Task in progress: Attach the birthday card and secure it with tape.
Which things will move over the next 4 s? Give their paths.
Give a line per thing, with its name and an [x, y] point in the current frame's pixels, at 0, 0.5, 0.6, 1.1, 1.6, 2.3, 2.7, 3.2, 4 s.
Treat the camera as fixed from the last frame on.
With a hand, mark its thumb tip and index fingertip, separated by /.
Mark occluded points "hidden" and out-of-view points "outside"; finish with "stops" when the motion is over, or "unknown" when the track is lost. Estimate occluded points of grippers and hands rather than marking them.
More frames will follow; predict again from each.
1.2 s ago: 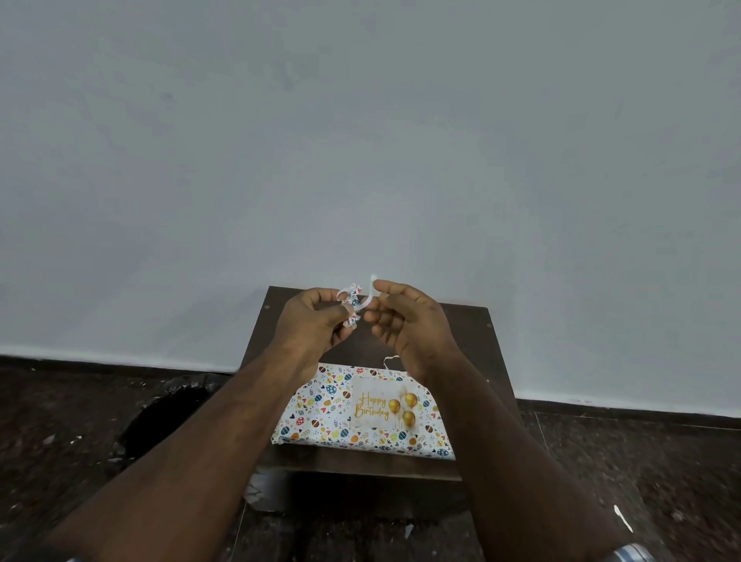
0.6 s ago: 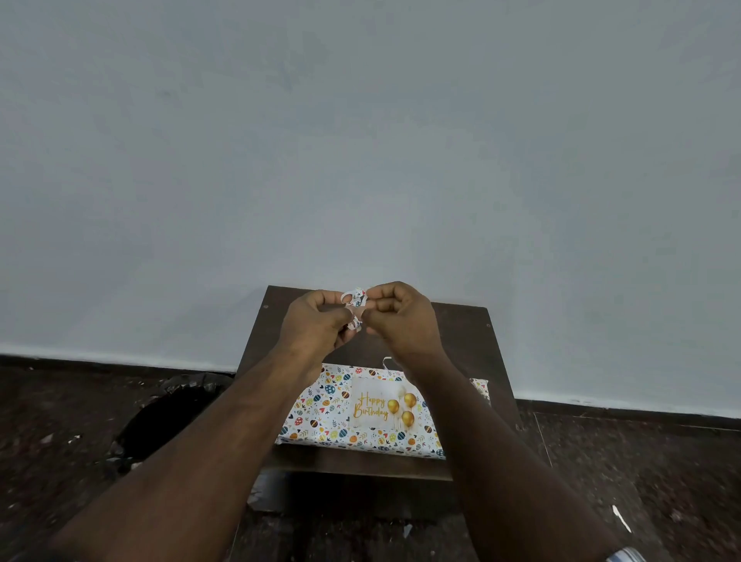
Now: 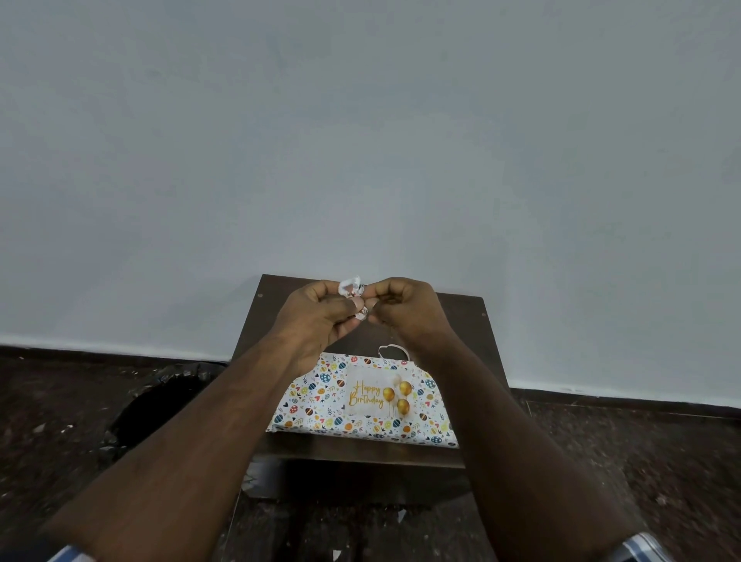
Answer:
crumpled wrapping paper scraps: [353, 294] [340, 313] [339, 312] [340, 307] [340, 315] [336, 319] [335, 320] [327, 324] [248, 342]
thin white paper strip: [391, 348] [376, 351] [378, 345] [348, 333] [351, 338] [342, 337] [340, 340] [335, 344] [241, 350]
wrapped gift box with birthday card: [373, 400] [373, 400] [373, 400] [373, 400] [373, 400] [373, 400] [378, 397] [382, 319] [365, 324]
left hand: [362, 302]/[358, 290] [340, 316]/[343, 306] [340, 315]/[341, 307] [341, 313]/[344, 307] [334, 323]/[350, 309] [335, 317]/[337, 312] [332, 316]/[332, 311] [324, 322]/[323, 316] [240, 350]/[249, 333]
right hand: [371, 308]/[361, 298] [376, 354]/[401, 351] [383, 343]/[395, 346] [354, 312]/[344, 302] [355, 313]/[352, 303] [349, 325]/[344, 296] [386, 436]/[370, 344] [381, 346]/[372, 286] [258, 347]/[255, 341]

